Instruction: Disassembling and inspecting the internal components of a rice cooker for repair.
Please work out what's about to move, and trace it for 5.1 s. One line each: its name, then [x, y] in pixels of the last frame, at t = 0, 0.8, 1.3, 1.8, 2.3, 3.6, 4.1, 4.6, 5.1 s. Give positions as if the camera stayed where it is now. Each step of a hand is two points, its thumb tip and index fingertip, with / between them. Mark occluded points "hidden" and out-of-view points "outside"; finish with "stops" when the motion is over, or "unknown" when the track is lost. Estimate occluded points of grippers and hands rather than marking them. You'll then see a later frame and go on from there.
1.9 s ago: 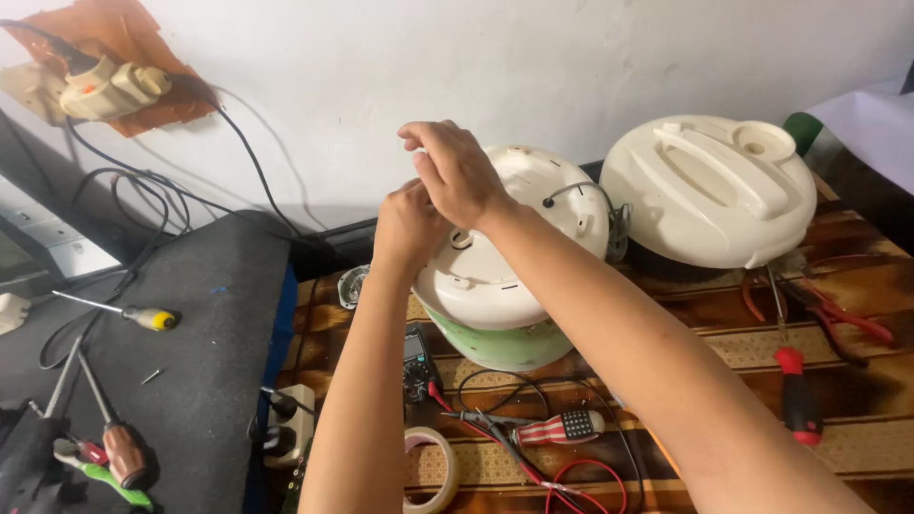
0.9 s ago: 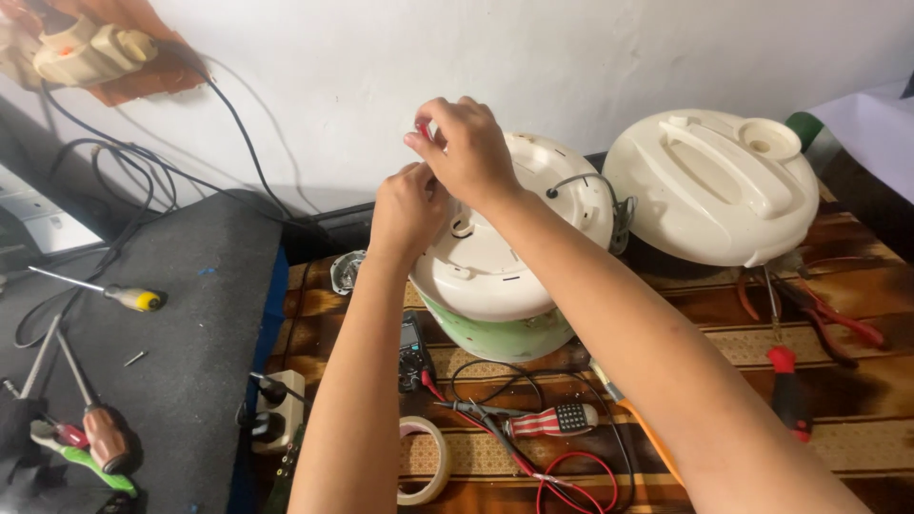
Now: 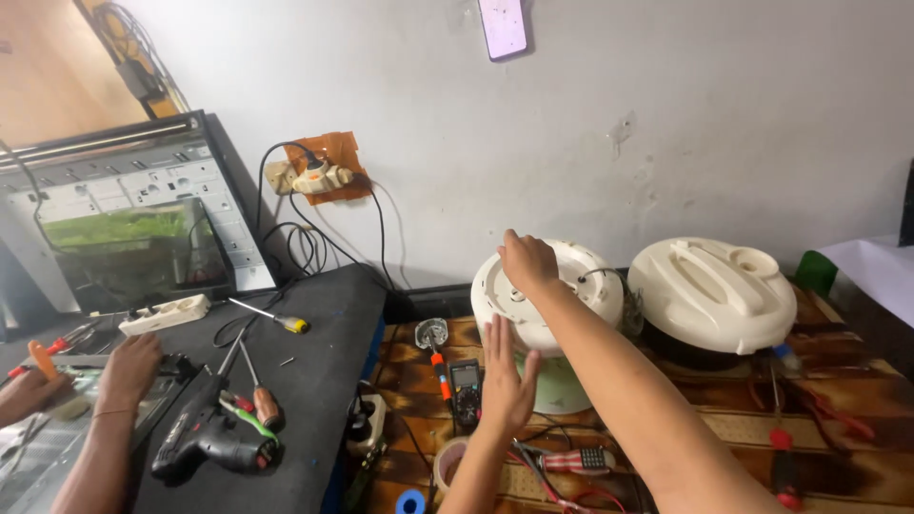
left hand: [537, 355]/[512, 322] outside [147, 323]/[141, 334] [657, 369]/[640, 348] [646, 321]/[640, 320] [640, 327]/[628, 317] [626, 324]/[618, 323] [618, 323]/[612, 328] [619, 318]/[620, 318]
right hand: [502, 251]/[512, 252] [676, 369]/[685, 374] [642, 333]/[656, 316] [609, 341]/[608, 325] [658, 323]/[655, 313] [646, 307]/[654, 308] [642, 309]/[648, 310] [645, 306]/[653, 308] [633, 312]/[643, 302]

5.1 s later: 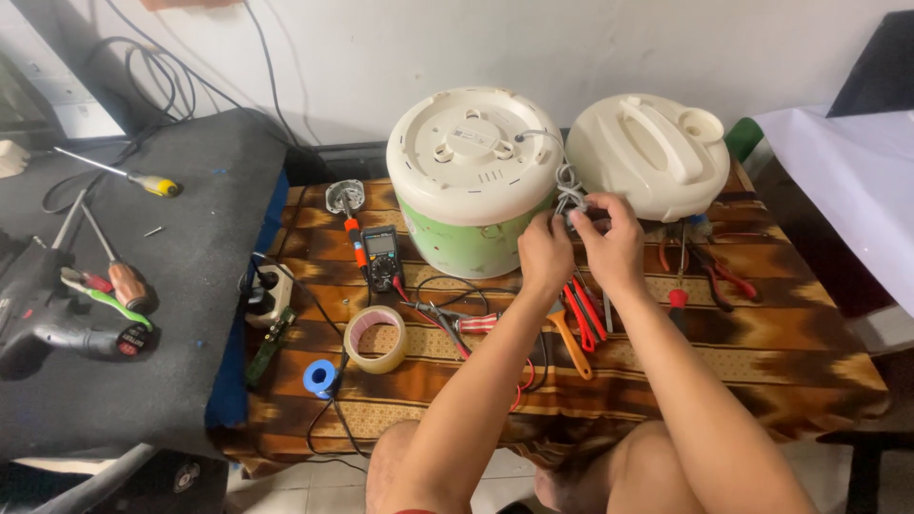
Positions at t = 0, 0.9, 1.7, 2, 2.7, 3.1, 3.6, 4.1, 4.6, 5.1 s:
grey power cord with plug: [570, 194] [575, 203] [592, 203] [597, 197] [604, 203] [576, 231] [622, 207] [664, 222] [645, 225] [639, 245]
left hand: [558, 216]/[560, 216] [557, 215]/[560, 217] [573, 218]/[578, 221] [570, 216]/[576, 219] [572, 208]/[579, 211] [586, 189]/[594, 186] [550, 178]/[570, 194] [547, 180]/[565, 195] [609, 193]/[592, 195] [619, 202]/[606, 192]
right hand: [574, 210]/[587, 198] [589, 224]/[590, 204] [621, 204]/[612, 205] [627, 199]/[617, 198] [665, 203]/[659, 220] [594, 312]/[590, 315] [800, 243]/[797, 257] [869, 270]/[865, 276] [784, 250]/[751, 253] [649, 274]/[647, 256]

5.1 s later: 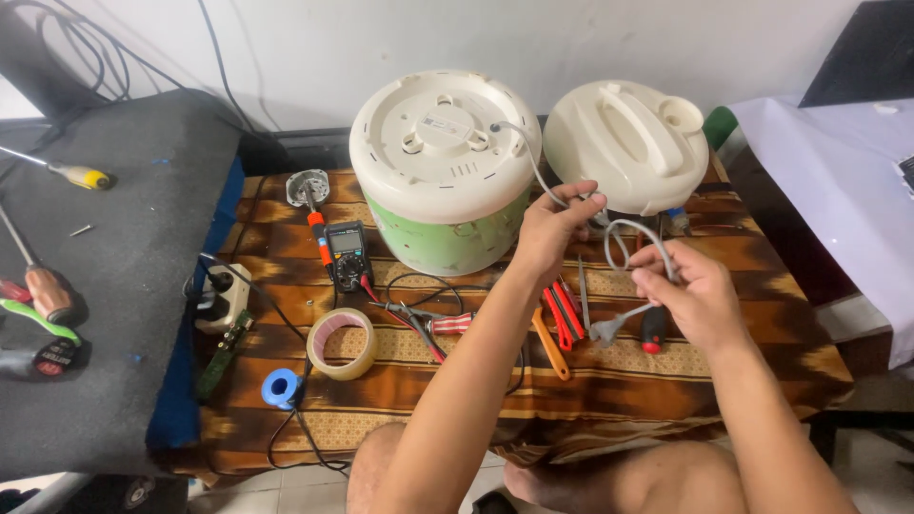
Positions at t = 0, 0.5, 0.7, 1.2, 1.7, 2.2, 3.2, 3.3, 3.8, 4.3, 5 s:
grey power cord with plug: [626, 243] [607, 236] [594, 225] [708, 265] [678, 217] [579, 235] [491, 251] [510, 259] [537, 265] [544, 260] [540, 235]
pair of multimeter probes with red and black leads: [417, 326] [417, 326] [417, 326] [417, 326] [417, 326] [417, 326] [417, 326] [417, 326] [417, 326] [419, 296] [422, 254]
left hand: [606, 197]/[592, 186] [601, 203]/[598, 208] [583, 188]/[582, 194] [541, 188]/[551, 198] [630, 292]/[624, 318] [431, 254]/[456, 258] [384, 262]/[378, 256] [335, 241]/[321, 225] [339, 249]/[330, 225] [310, 244]/[307, 224] [407, 233]/[415, 222]
right hand: [636, 274]/[634, 255] [613, 316]/[588, 305] [629, 298]/[610, 294] outside [739, 239]/[734, 257] [572, 249]/[562, 250] [411, 303]/[395, 267] [420, 294]/[410, 269] [418, 314]/[427, 308] [412, 308]/[417, 300] [443, 222]/[453, 223]

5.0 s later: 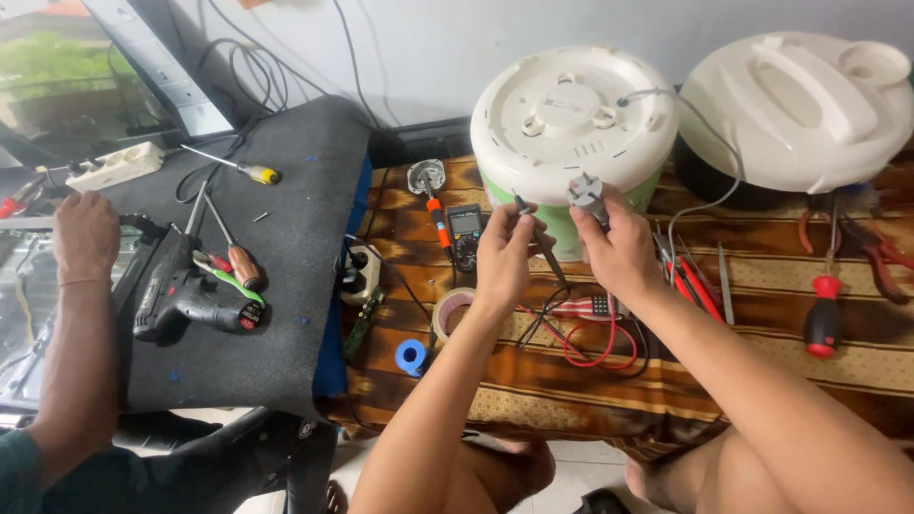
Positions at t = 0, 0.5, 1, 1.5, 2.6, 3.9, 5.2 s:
grey power cord with plug: [678, 217] [686, 223] [683, 225] [652, 322] [586, 298] [593, 290] [561, 311]
pair of multimeter probes with red and black leads: [540, 240] [576, 209] [566, 224] [667, 202] [639, 167] [583, 242] [449, 272]
left hand: [527, 219]/[534, 207] [586, 235]/[567, 191] [573, 238]/[565, 184] [575, 247]/[574, 199] [519, 203]/[532, 210] [560, 234]/[558, 220] [397, 242]/[415, 242]
right hand: [568, 206]/[577, 207] [569, 251]/[582, 185] [566, 232]/[565, 224] [692, 164]/[678, 171] [650, 190]/[638, 182] [583, 231]/[573, 236] [496, 255]/[488, 223]

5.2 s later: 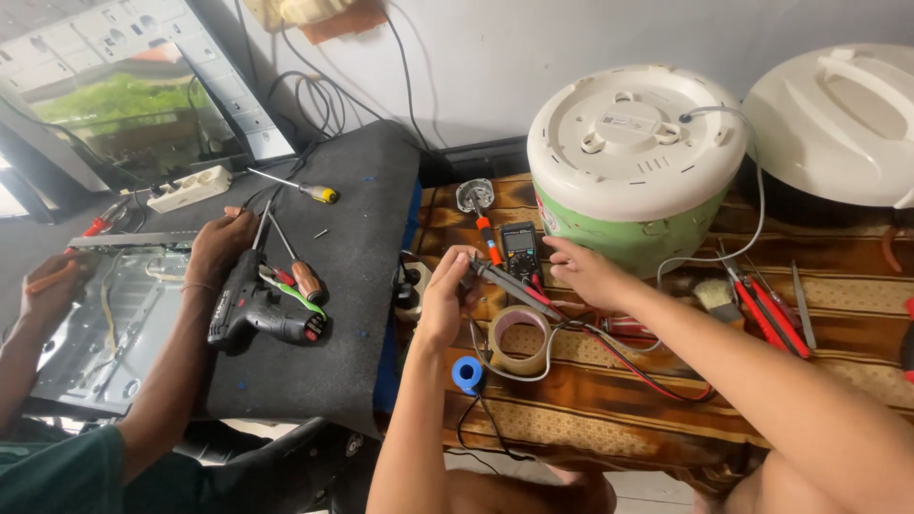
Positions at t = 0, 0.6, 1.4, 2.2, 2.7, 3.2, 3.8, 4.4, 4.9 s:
grey power cord with plug: [628, 326] [615, 320] [590, 321] [632, 320] [670, 305] [754, 262] [762, 235] [765, 237] [748, 251]
pair of multimeter probes with red and black leads: [511, 286] [508, 290] [540, 272] hidden hidden [757, 222] [737, 185] [752, 206] [737, 210]
slim metal file: [801, 304] [801, 304] [801, 304] [801, 304] [801, 304] [801, 304] [801, 304] [807, 288] [812, 275]
left hand: [461, 256]/[477, 256] [463, 262]/[477, 264] [491, 243]/[504, 245] [769, 286]/[730, 279] [817, 289]/[793, 275] [744, 206]/[732, 190] [711, 175]/[698, 164] [741, 191]/[720, 177] [739, 201]/[716, 189]
right hand: [553, 270]/[544, 239] [516, 253]/[524, 230] [535, 235]/[533, 237] unknown

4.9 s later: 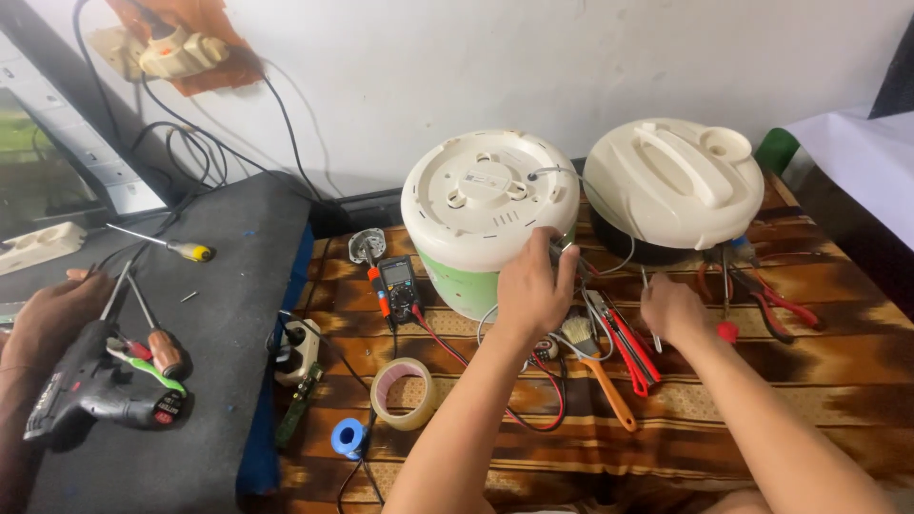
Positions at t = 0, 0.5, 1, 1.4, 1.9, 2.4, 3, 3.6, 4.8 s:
grey power cord with plug: [586, 293] [593, 298] [587, 318] stops
pair of multimeter probes with red and black leads: [574, 257] [587, 257] [597, 269] [590, 270] [590, 267] [582, 269] stops
slim metal file: [650, 307] [596, 252] [598, 259] [593, 256] [600, 254] [587, 262] [598, 271] [592, 271] [601, 278]
left hand: [573, 250]/[558, 239] [578, 256]/[566, 238] [585, 260]/[568, 246] [579, 258]/[566, 246] [578, 256]/[563, 241] [576, 259]/[561, 237] [577, 262]/[563, 240] [577, 260]/[559, 241] [586, 267]/[566, 242]
right hand: [641, 292]/[649, 294] [605, 256]/[597, 248] [615, 260]/[611, 252] [611, 260]/[608, 251] [616, 260]/[613, 250] [597, 273]/[590, 270] [604, 269]/[594, 266] [599, 282]/[592, 261] [603, 281]/[596, 276]

